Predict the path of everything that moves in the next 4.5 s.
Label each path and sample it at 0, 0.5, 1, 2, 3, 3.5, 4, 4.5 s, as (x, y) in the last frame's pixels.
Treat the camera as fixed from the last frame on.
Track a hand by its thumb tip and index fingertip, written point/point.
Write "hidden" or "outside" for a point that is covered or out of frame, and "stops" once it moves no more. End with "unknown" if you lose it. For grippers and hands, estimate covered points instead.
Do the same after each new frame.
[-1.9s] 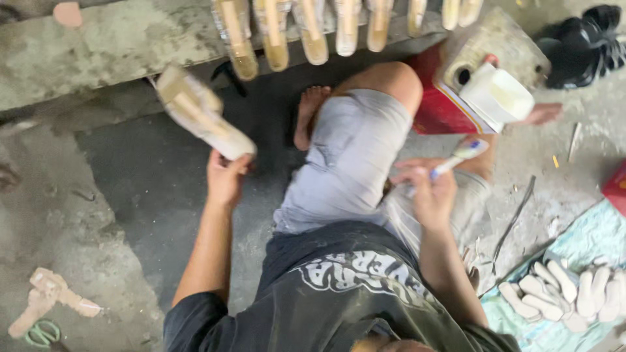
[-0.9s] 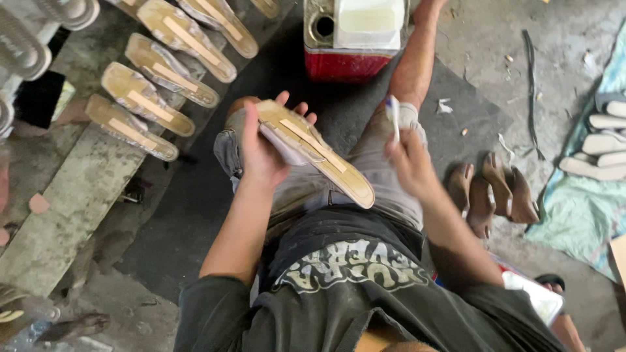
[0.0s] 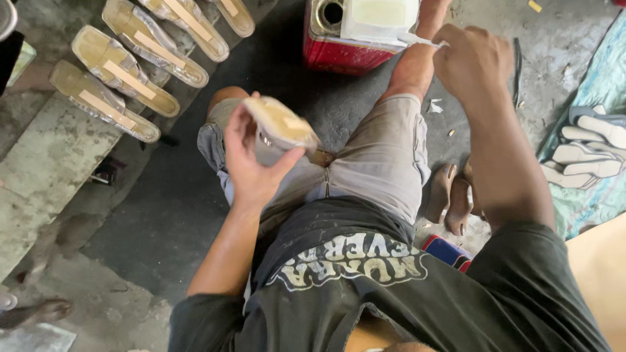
white and blue toothbrush: (426, 42) (368, 144) (373, 140) (376, 169) (387, 163) (390, 178) (427, 28) (438, 16)
sandal with wide strap and tan underside: (284, 127) (335, 112) (331, 114) (345, 145) (365, 172) (360, 180) (313, 172) (310, 151)
left hand: (300, 150)/(248, 104) (352, 158)/(336, 140) (352, 162)/(338, 153) (354, 193)/(322, 128) (360, 212)/(344, 122) (349, 212)/(340, 127) (280, 138)/(309, 125) (281, 137)/(285, 109)
right hand: (444, 50)/(438, 40) (381, 156)/(379, 146) (388, 150)/(389, 141) (385, 164)/(387, 159) (396, 158)/(401, 155) (400, 168)/(404, 166) (420, 28)/(424, 19) (446, 16)/(445, 17)

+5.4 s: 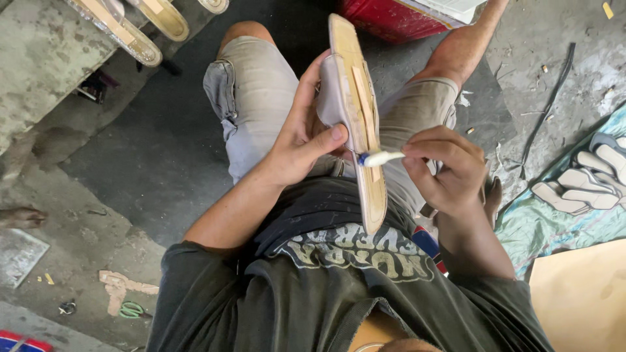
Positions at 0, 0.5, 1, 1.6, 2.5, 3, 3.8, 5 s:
white and blue toothbrush: (393, 155) (402, 116) (397, 136) (402, 141) (456, 178) outside (424, 99) (395, 142)
sandal with wide strap and tan underside: (356, 119) (369, 159) (365, 122) (347, 102) (374, 86) (336, 81) (341, 114) (358, 115)
left hand: (343, 130)/(325, 53) (354, 176)/(357, 90) (356, 129)/(337, 54) (350, 113)/(309, 45) (355, 102)/(307, 31) (346, 118)/(317, 51) (341, 116)/(333, 103) (353, 128)/(355, 95)
right hand: (407, 150)/(410, 145) (418, 119)/(421, 112) (410, 134)/(416, 129) (416, 144)/(421, 138) (424, 132)/(446, 135) (471, 12)/outside (440, 113)/(434, 100) (404, 149)/(409, 140)

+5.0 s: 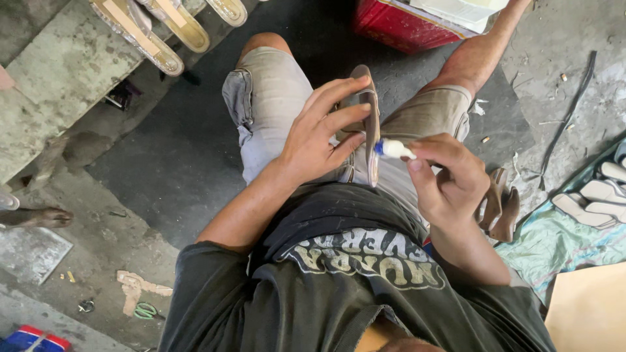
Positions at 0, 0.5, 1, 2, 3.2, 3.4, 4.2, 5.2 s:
white and blue toothbrush: (405, 152) (408, 149) (434, 83) (405, 122) (383, 146) (376, 141) (473, 88) outside
sandal with wide strap and tan underside: (368, 125) (374, 115) (366, 133) (367, 129) (369, 109) (355, 106) (336, 84) (390, 75)
left hand: (363, 138)/(365, 106) (364, 151)/(365, 96) (346, 156)/(371, 105) (346, 142)/(367, 85) (338, 107)/(344, 56) (323, 102)/(335, 51) (306, 76)/(326, 49) (330, 149)/(321, 86)
right hand: (414, 159)/(419, 151) (417, 149)/(421, 142) (438, 95)/(446, 83) (419, 122)/(423, 117) (396, 144)/(395, 140) (396, 144)/(400, 143) (441, 117)/(437, 115) (446, 49)/(418, 20)

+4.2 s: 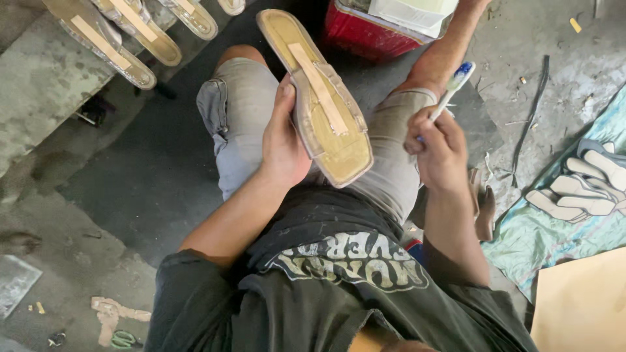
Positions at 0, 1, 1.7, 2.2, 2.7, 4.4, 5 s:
white and blue toothbrush: (443, 102) (425, 14) (313, 62) (248, 68) (308, 67) (364, 92) (354, 90)
sandal with wide strap and tan underside: (317, 98) (368, 87) (38, 98) (39, 64) (49, 25) stops
multi-strap sandal with tan underside: hidden hidden hidden hidden hidden (279, 48) (277, 81)
left hand: (287, 90)/(307, 65) (312, 158)/(300, 99) (57, 103)/outside (42, 66)/outside outside (212, 5)/outside (296, 105)/(254, 39)
right hand: (416, 128)/(412, 126) (416, 66)/(390, 40) (296, 59)/(299, 54) (233, 75)/(244, 76) (288, 65)/(296, 66) (332, 128)/(349, 120) unknown

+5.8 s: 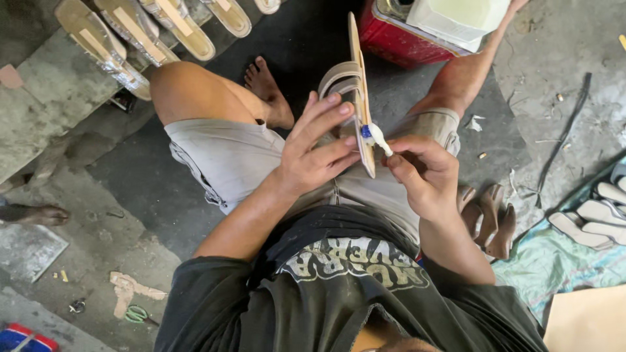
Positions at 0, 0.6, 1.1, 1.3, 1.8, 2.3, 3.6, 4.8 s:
white and blue toothbrush: (383, 146) (384, 149) (391, 152) (391, 148) (396, 140) (400, 154) (382, 159) (392, 173)
multi-strap sandal with tan underside: (358, 98) (357, 102) (372, 137) (376, 145) (375, 152) (379, 167) (358, 176) (355, 164)
left hand: (364, 152)/(347, 139) (364, 157)/(350, 147) (369, 182)/(354, 135) (371, 188)/(356, 129) (370, 202)/(357, 121) (367, 206)/(357, 113) (333, 149)/(349, 100) (333, 166)/(345, 105)
right hand: (395, 159)/(394, 147) (395, 157)/(396, 149) (400, 153)/(405, 148) (401, 151)/(406, 147) (407, 144)/(415, 139) (408, 153)/(415, 148) (393, 152)/(399, 147) (407, 166)/(411, 162)

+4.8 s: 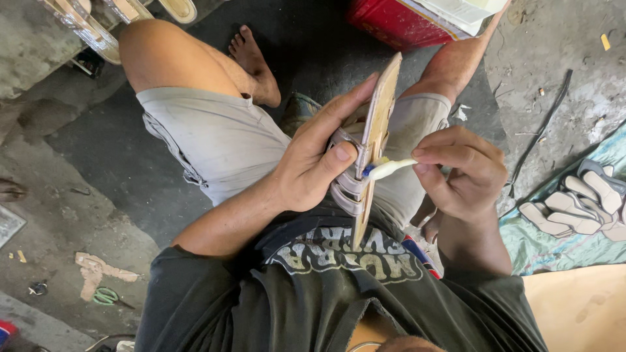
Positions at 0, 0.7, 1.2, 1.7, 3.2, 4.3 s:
white and blue toothbrush: (401, 163) (409, 126) (492, 30) (511, 3) (399, 144) (396, 165)
multi-strap sandal with tan underside: (372, 152) (372, 174) (333, 139) (336, 139) (374, 159) (359, 132)
left hand: (349, 152)/(364, 85) (344, 149)/(369, 100) (293, 81)/(350, 88) (305, 103)/(321, 74) (356, 151)/(354, 92) (335, 124)/(328, 69)
right hand: (417, 158)/(423, 154) (422, 128)/(427, 121) (494, 49)/(497, 42) (518, 23)/(514, 12) (413, 144)/(418, 140) (413, 160)/(418, 157)

